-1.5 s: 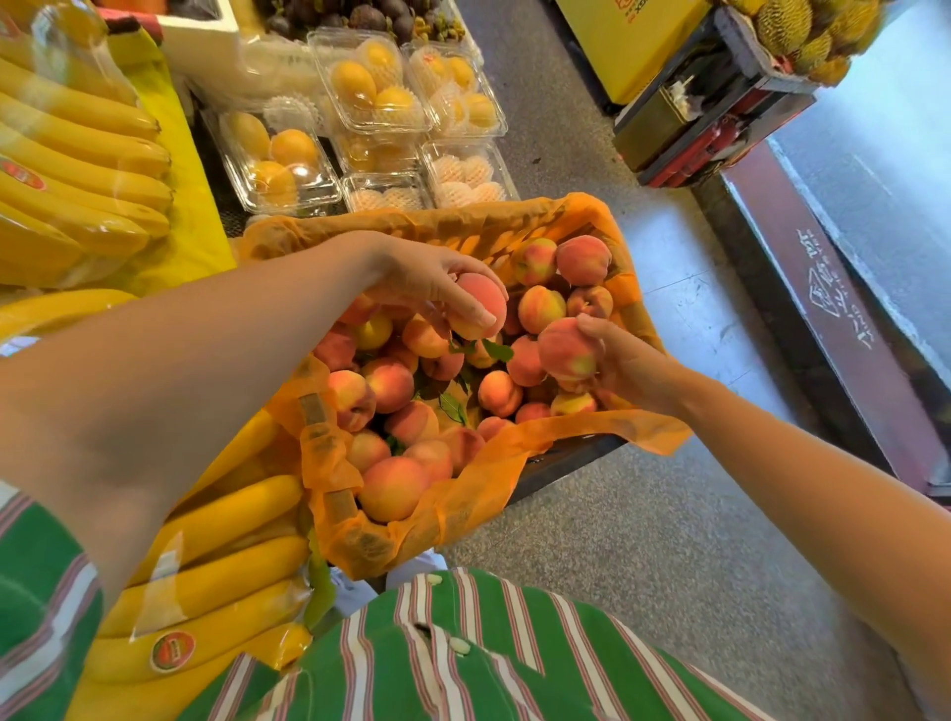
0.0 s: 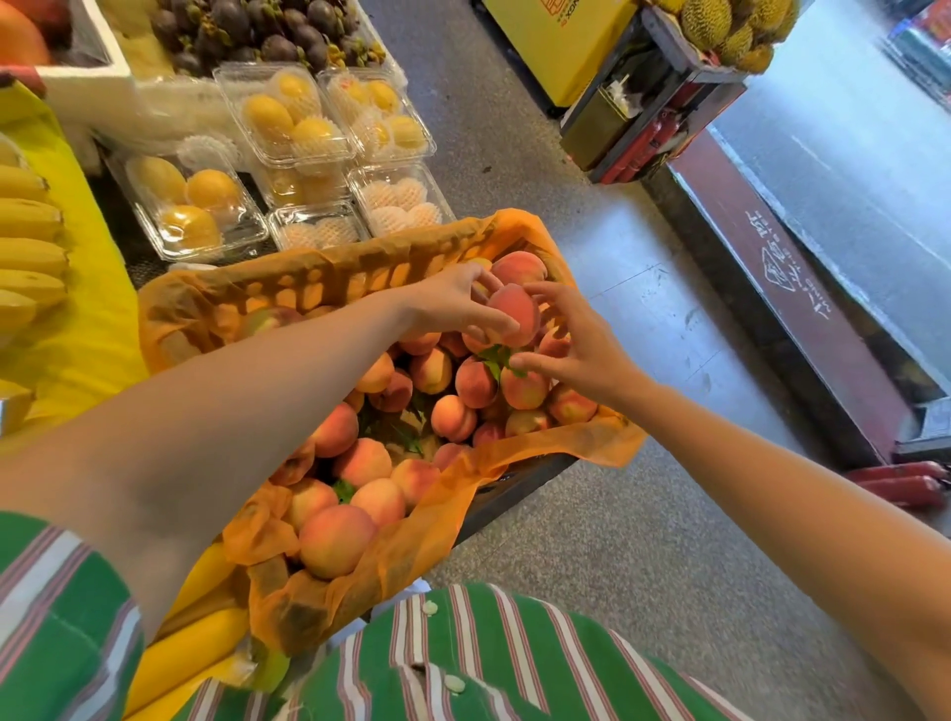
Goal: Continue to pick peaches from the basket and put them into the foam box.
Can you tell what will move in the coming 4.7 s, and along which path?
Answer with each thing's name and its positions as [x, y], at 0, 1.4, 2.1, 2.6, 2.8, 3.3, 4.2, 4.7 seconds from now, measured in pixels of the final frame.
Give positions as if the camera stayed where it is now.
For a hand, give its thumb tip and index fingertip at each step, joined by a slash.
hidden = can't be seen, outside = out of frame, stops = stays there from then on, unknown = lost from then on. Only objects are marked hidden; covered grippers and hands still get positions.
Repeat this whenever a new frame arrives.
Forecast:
red-pink peach: [511, 314] [438, 293] stops
orange-pink peach: hidden hidden hidden [379, 335] [380, 350] [420, 358] [495, 343] [462, 405]
red-pink peach: hidden [274, 341] [274, 341] [274, 341] [297, 345] [347, 355] [407, 320] [391, 353]
left hand: [517, 331]/[505, 297] [377, 253]/[391, 238] [271, 276]/[276, 259] [333, 333]/[351, 307] [319, 345]/[344, 329] [344, 386]/[378, 337] [438, 290]/[439, 302] [412, 345]/[419, 338]
right hand: [509, 357]/[523, 292] [437, 316]/[446, 270] [326, 350]/[342, 308] [374, 334]/[394, 321] [375, 351]/[389, 333] [418, 358]/[422, 340] [500, 330]/[471, 324] [459, 433]/[444, 379]

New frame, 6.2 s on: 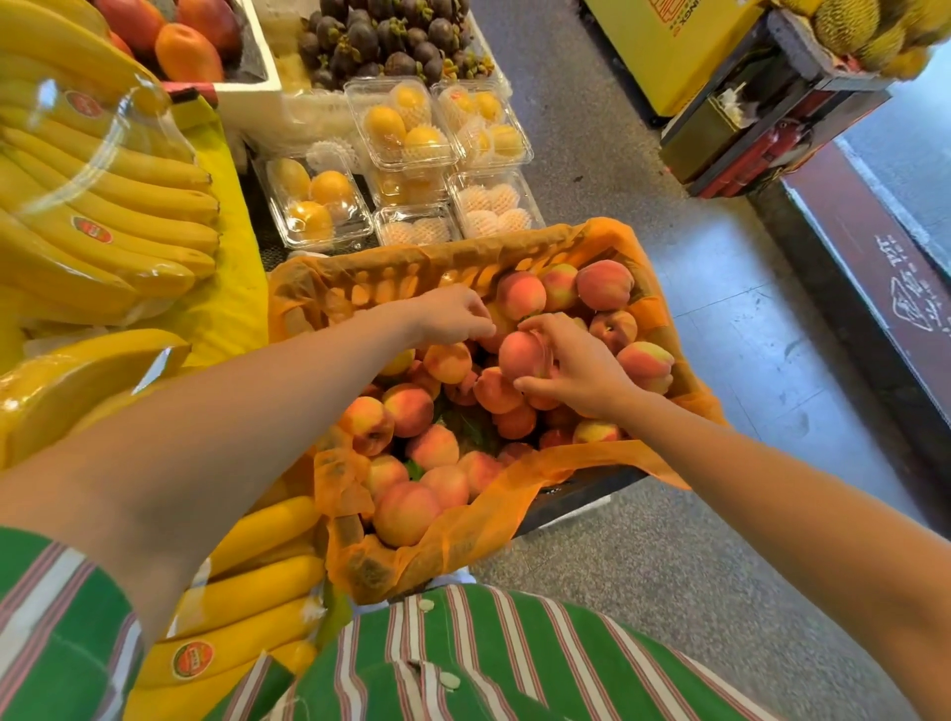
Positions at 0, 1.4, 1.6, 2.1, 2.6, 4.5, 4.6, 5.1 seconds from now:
yellow and pink peach: [478, 473] [478, 464] [480, 459] [492, 440] [465, 401] [488, 323] [489, 319] [476, 314]
orange-pink peach: [446, 488] [446, 488] [446, 488] [446, 488] [446, 488] [585, 362] [585, 353] [561, 322]
left hand: [497, 325]/[492, 327] [378, 387]/[373, 381] [382, 381]/[380, 377] [402, 386]/[400, 379] [480, 426]/[478, 367] [499, 293]/[501, 300] [504, 297]/[503, 303] [503, 308]/[479, 284]
right hand: [512, 382]/[521, 329] [475, 476]/[472, 452] [478, 469]/[479, 443] [493, 435]/[488, 420] [482, 348]/[467, 392] [585, 339]/[562, 330] [577, 352]/[561, 325] [548, 345]/[552, 295]

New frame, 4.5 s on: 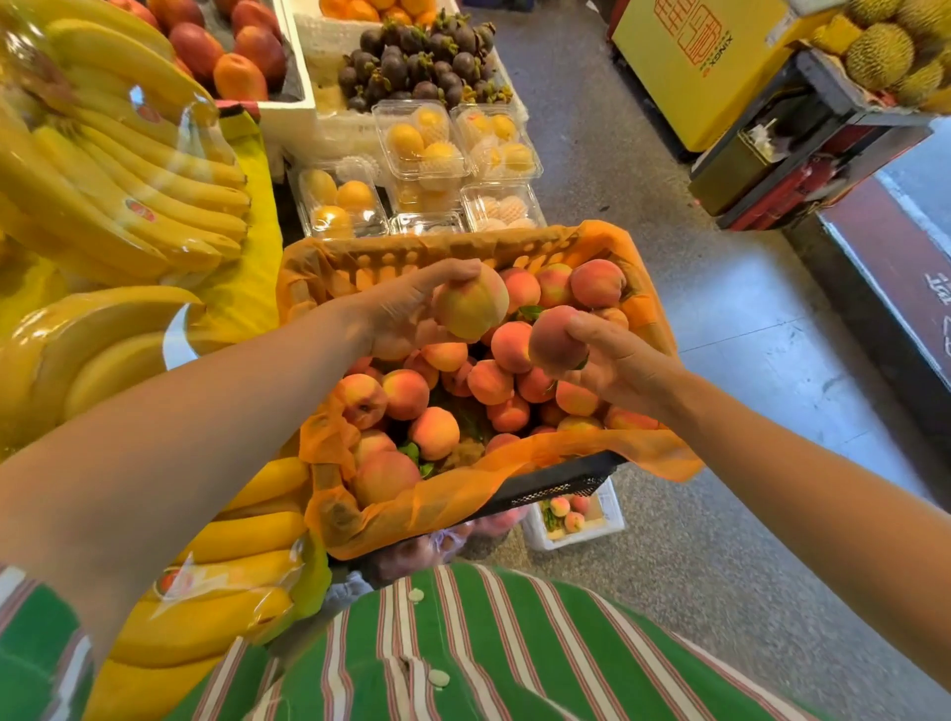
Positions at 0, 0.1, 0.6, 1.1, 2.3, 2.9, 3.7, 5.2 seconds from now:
yellow and pink peach: [471, 302] [473, 300] [468, 302] [484, 308] [470, 321] stops
orange-pink peach: [559, 339] [560, 333] [547, 313] stops
pale yellow-pink peach: [434, 433] [434, 433] [434, 433] [434, 433] [435, 431] [444, 427] [403, 356] [483, 319]
large pink peach: [386, 479] [386, 479] [386, 479] [386, 479] [386, 479] [386, 479] [387, 476] [588, 363]
left hand: [480, 272]/[486, 283] [486, 278]/[487, 287] [492, 296]/[473, 275] [506, 314]/[494, 281] [383, 316]/[372, 317] [391, 336]/[384, 327] [384, 394]/[426, 334] [494, 342]/[495, 297]
right hand: [561, 319]/[542, 313] [553, 331]/[544, 311] [536, 335]/[542, 288] [537, 331]/[539, 290] [429, 419]/[437, 395] [434, 430]/[443, 403] [377, 479]/[392, 447] [571, 374]/[593, 331]

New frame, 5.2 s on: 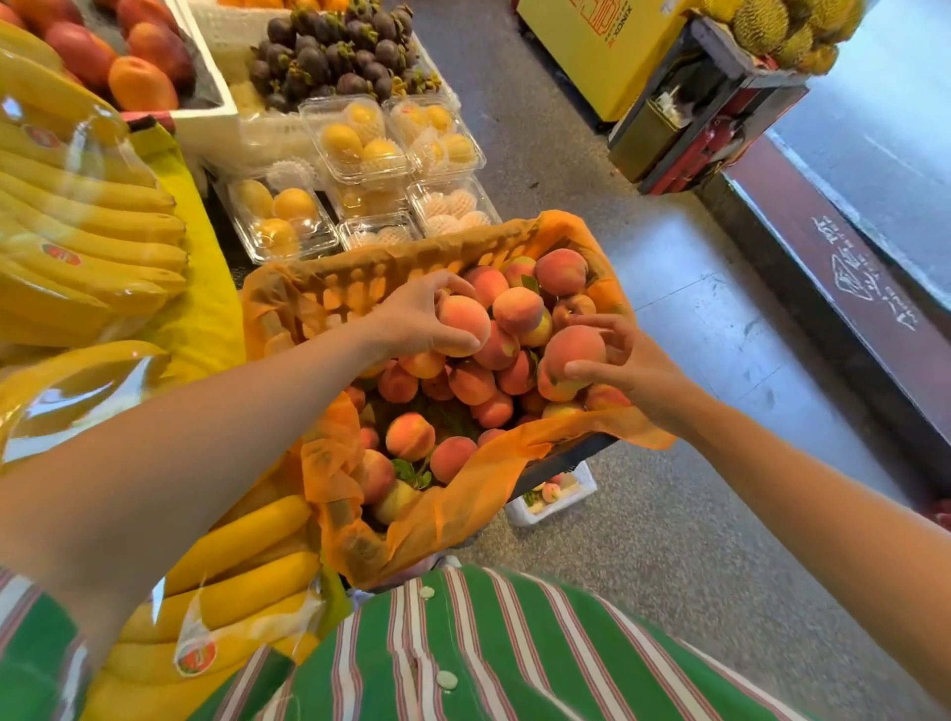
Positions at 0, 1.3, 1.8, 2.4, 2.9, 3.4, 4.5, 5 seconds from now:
pale yellow-pink peach: [462, 323] [525, 261] stops
large pink peach: [574, 354] [561, 332] stops
red peach with yellow patch: [371, 476] [371, 476] [371, 476] [371, 476] [373, 476] [372, 476] [467, 340] [471, 331]
red and yellow-green peach: [453, 458] [453, 458] [453, 458] [453, 458] [455, 459] [452, 466] [540, 379] [560, 364]
left hand: [483, 347]/[474, 301] [537, 262]/[540, 230] [499, 277]/[506, 264] [397, 469]/[406, 451] [371, 466]/[393, 458] [371, 472]/[393, 465] [481, 360]/[499, 364] [485, 314]/[491, 331]
right hand: [563, 368]/[573, 323] [551, 358]/[563, 308] [555, 354]/[564, 303] [488, 440]/[482, 435] [457, 439]/[451, 425] [454, 473]/[447, 444] [551, 362]/[512, 356] [584, 352]/[534, 349]

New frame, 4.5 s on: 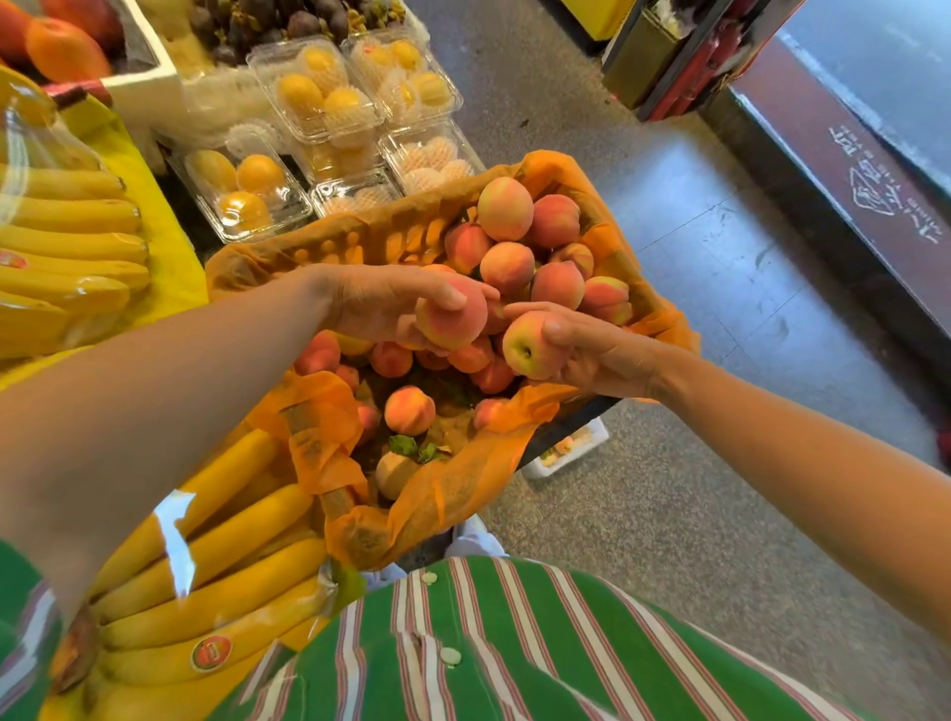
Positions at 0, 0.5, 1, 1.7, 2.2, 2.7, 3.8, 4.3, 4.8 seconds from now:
red peach with yellow patch: [450, 311] [457, 299] [490, 227] [559, 231] stops
red and yellow-green peach: [535, 343] [555, 327] [613, 260] [605, 252] stops
orange and yellow peach: [409, 410] [409, 410] [409, 410] [409, 410] [409, 410] [409, 410] [413, 411] [449, 431] [461, 415]
small dark red and yellow peach: [364, 421] [364, 421] [364, 421] [364, 421] [364, 421] [364, 421] hidden hidden [385, 425]
left hand: [465, 334]/[488, 334] [468, 279]/[479, 297] [518, 248]/[506, 206] [565, 254]/[575, 210] [539, 251]/[562, 192] [458, 349]/[448, 348] [368, 410]/[381, 404] [350, 420]/[354, 413] [394, 421]/[403, 409]
right hand: [543, 327]/[504, 321] [578, 313]/[526, 312] [590, 267]/[607, 235] [593, 263]/[610, 224] [608, 239]/[625, 197] [494, 320]/[488, 298] [399, 405]/[426, 394] [449, 421]/[449, 420] [470, 415]/[449, 399]

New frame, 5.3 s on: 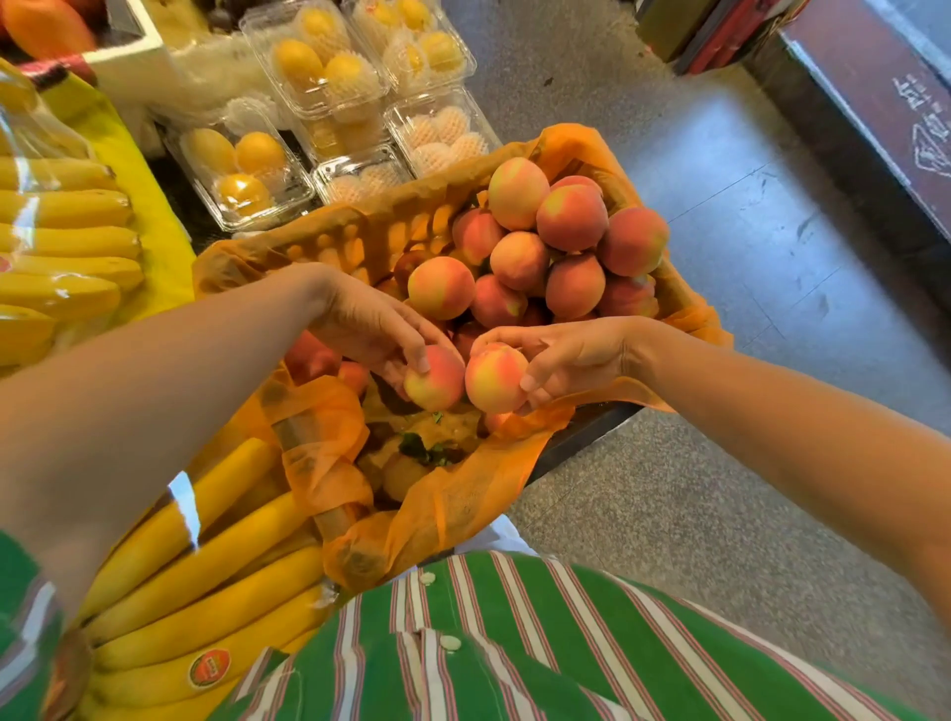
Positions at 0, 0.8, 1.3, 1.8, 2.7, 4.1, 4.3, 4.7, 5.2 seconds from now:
orange and yellow peach: [496, 378] [544, 358] [607, 332] [620, 334] [665, 331] [535, 388] [530, 387] [531, 383] [533, 377]
small dark red and yellow peach: [434, 378] [454, 330] [463, 236] [456, 235] [447, 235] [433, 231] stops
left hand: [430, 372]/[464, 371] [477, 338]/[499, 311] [476, 255]/[473, 214] [443, 251]/[463, 198] [444, 258]/[450, 199] [411, 260]/[438, 203] [404, 264]/[431, 210] [348, 283]/[362, 248] [299, 305]/[311, 264]
right hand: [521, 394]/[469, 360] [557, 360]/[516, 338] [613, 321]/[573, 292] [601, 350]/[601, 309] [660, 337]/[648, 297] [532, 397]/[516, 360] [532, 386]/[513, 359] [421, 427]/[419, 415] [408, 489]/[392, 448]

